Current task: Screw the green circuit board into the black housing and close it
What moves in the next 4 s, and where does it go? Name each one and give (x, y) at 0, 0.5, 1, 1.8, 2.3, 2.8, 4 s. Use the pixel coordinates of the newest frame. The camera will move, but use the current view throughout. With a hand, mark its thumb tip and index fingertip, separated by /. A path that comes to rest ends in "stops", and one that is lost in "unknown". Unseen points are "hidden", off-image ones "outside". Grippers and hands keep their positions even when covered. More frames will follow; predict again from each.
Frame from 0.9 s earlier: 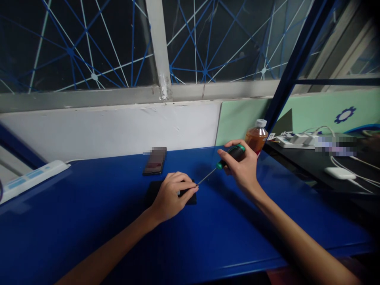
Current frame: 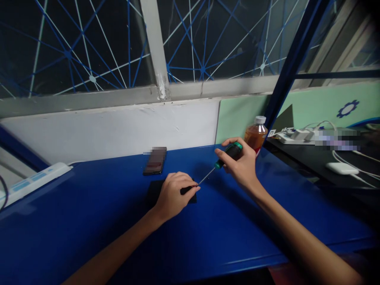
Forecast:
green and black screwdriver: (221, 162) (222, 162) (222, 161) (218, 162) (222, 159) (228, 156) (222, 160)
black housing: (172, 192) (172, 192) (172, 192) (171, 193) (172, 192) (177, 180) (175, 180)
left hand: (199, 187)/(200, 188) (199, 188)/(201, 189) (196, 184)/(199, 188) (192, 182)/(194, 183) (196, 205)/(196, 173) (193, 188)/(191, 162) (190, 188)/(188, 169)
right hand: (218, 150)/(225, 148) (219, 149)/(225, 147) (220, 147)/(227, 147) (215, 151)/(223, 146) (221, 147)/(229, 145) (229, 143)/(237, 141) (231, 146)/(233, 140)

